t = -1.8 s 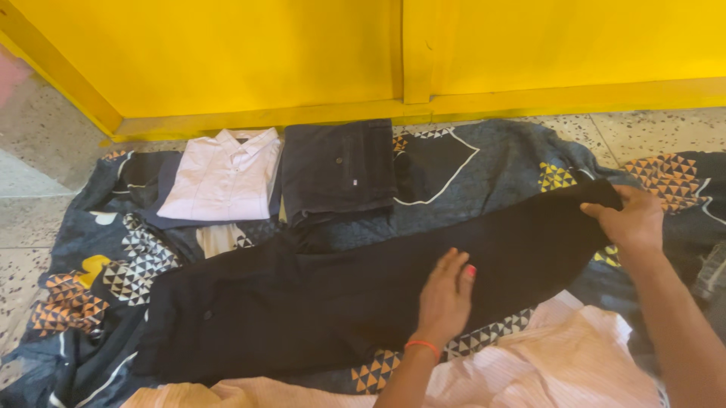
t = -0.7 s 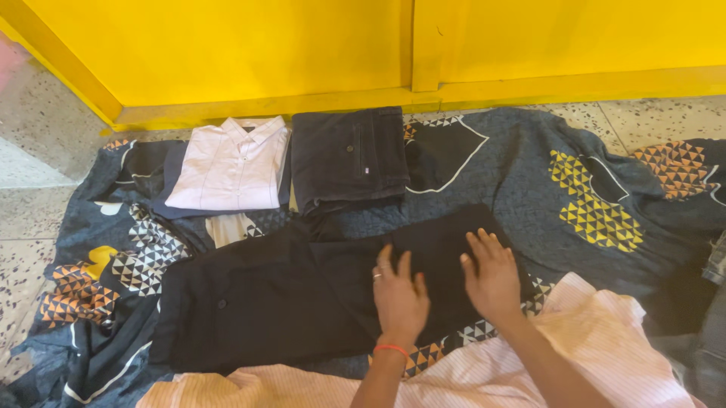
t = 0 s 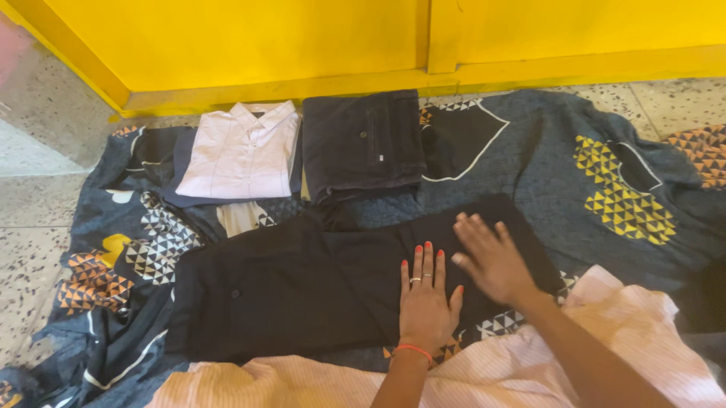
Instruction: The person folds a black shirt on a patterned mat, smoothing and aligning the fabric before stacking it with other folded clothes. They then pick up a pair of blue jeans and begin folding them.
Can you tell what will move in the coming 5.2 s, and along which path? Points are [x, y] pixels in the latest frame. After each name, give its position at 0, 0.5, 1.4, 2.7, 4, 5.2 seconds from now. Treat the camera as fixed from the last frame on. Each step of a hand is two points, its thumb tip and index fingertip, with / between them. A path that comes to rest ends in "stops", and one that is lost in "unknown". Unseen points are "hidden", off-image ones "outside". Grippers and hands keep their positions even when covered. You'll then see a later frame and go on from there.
black trousers: [352, 286] [347, 285] [345, 290] [382, 271] [313, 286] [315, 282]
left hand: [460, 287]/[438, 251] [460, 287]/[435, 251] [457, 289]/[433, 252] [526, 249]/[499, 223] [354, 274]/[350, 243] [381, 267]/[347, 240]
right hand: [457, 259]/[459, 224] [462, 255]/[476, 219] [475, 259]/[486, 229] [572, 188]/[596, 175] [408, 288]/[405, 281] [410, 280]/[424, 239]

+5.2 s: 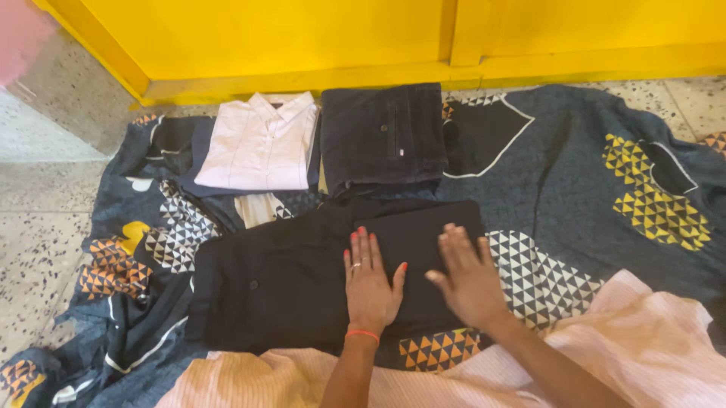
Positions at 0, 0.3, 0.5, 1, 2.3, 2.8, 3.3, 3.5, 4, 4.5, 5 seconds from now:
black trousers: [335, 275] [333, 272] [334, 274] [339, 275] [344, 274] [343, 277] [352, 270] [387, 273] [417, 261] stops
left hand: [401, 264]/[368, 235] [386, 259]/[370, 239] [375, 264]/[370, 240] [402, 258]/[384, 227] [332, 295]/[311, 283] [273, 310]/[233, 332] [280, 290]/[213, 291] [359, 302]/[325, 264] [418, 336]/[433, 293] [400, 337]/[407, 310] [414, 319]/[411, 307]
right hand: [431, 277]/[446, 237] [442, 272]/[460, 239] [439, 273]/[449, 243] [416, 292]/[419, 254] [407, 346]/[396, 306] [411, 349]/[398, 311] [426, 320]/[419, 299] [470, 277]/[461, 263] [506, 254]/[485, 253] [493, 276]/[487, 271] [483, 277]/[500, 259]

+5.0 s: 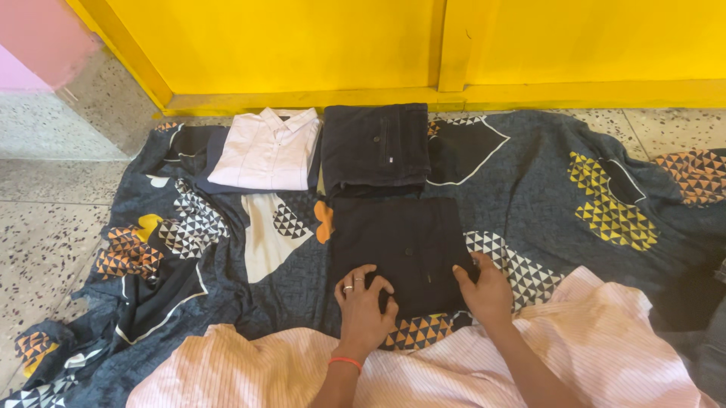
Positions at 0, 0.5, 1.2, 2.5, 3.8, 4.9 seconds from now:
black trousers: [399, 256] [400, 256] [396, 259] [398, 260] [393, 260] [378, 112]
left hand: [393, 301]/[390, 291] [415, 258]/[401, 228] [436, 249]/[429, 219] [401, 251]/[383, 224] [363, 258]/[329, 268] [336, 100]/[302, 82]
right hand: [457, 269]/[473, 255] [456, 266]/[471, 252] [452, 267]/[469, 254] [433, 229]/[456, 200] [434, 259]/[461, 226] [408, 116]/[418, 99]

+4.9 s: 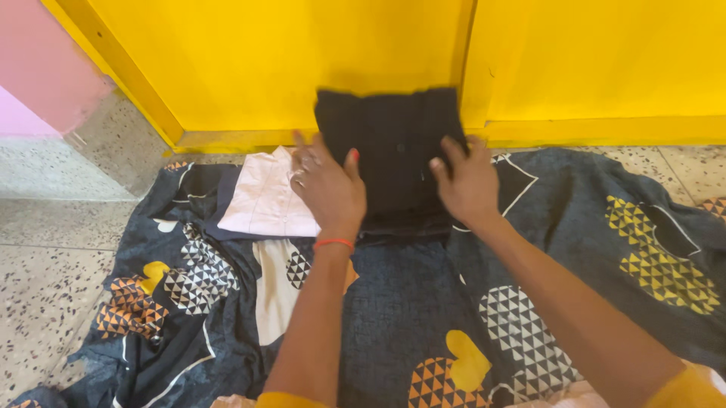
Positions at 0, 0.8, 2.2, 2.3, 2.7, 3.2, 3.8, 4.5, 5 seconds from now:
black trousers: [394, 156] [391, 175] stops
blue jeans: hidden hidden outside outside outside [591, 370] [554, 344] [590, 340] [573, 367]
left hand: [351, 152]/[315, 134] [412, 269]/[402, 229] outside outside outside [346, 310]/[338, 277] outside/[483, 376] [467, 362]/[470, 341] [351, 361]/[355, 346]
right hand: [430, 167]/[441, 147] [418, 266]/[415, 223] outside outside outside [508, 298]/[514, 266] [555, 353]/[555, 328] [617, 345]/[624, 327] outside/[571, 357]

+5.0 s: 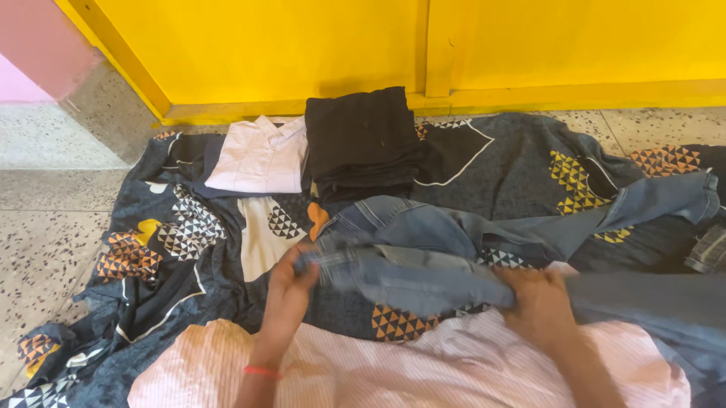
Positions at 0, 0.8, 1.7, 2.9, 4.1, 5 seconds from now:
blue jeans: [488, 266] [455, 278] [456, 235] [455, 216] [477, 267] [450, 264]
left hand: [316, 266]/[319, 256] [268, 250]/[283, 232] [337, 305]/[353, 277] [346, 240]/[351, 208] [353, 356]/[359, 318] [349, 293]/[329, 297]
right hand: [501, 307]/[495, 268] [575, 234]/[550, 216] [476, 294]/[491, 276] [414, 262]/[420, 233] [545, 317]/[538, 309] [342, 250]/[328, 237]

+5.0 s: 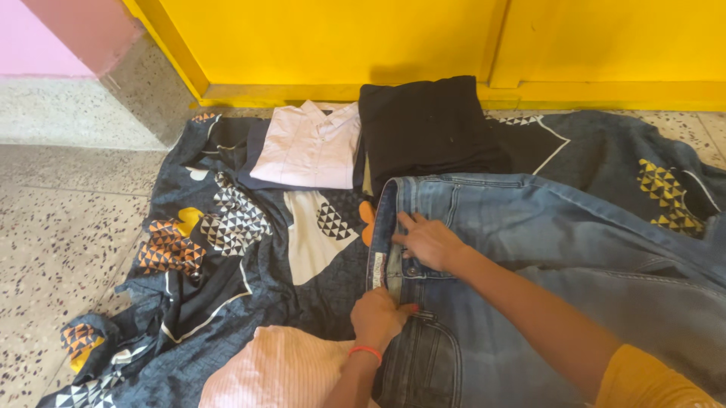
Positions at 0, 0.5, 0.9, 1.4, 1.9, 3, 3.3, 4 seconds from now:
blue jeans: [539, 283] [522, 290] [523, 284] [520, 285] [515, 289] [532, 298] [531, 301] [502, 291]
left hand: [417, 306]/[391, 307] [368, 311]/[363, 312] [375, 311]/[353, 298] [371, 299]/[364, 283] [359, 300]/[333, 274] [355, 302]/[356, 290] [427, 291]/[426, 271] [429, 280]/[436, 249]
right hand: [407, 257]/[392, 240] [374, 233]/[375, 221] [386, 260]/[353, 251] [384, 243]/[375, 233] [364, 267]/[347, 244] outside/[537, 390] [500, 276]/[513, 268] [507, 261]/[513, 245]

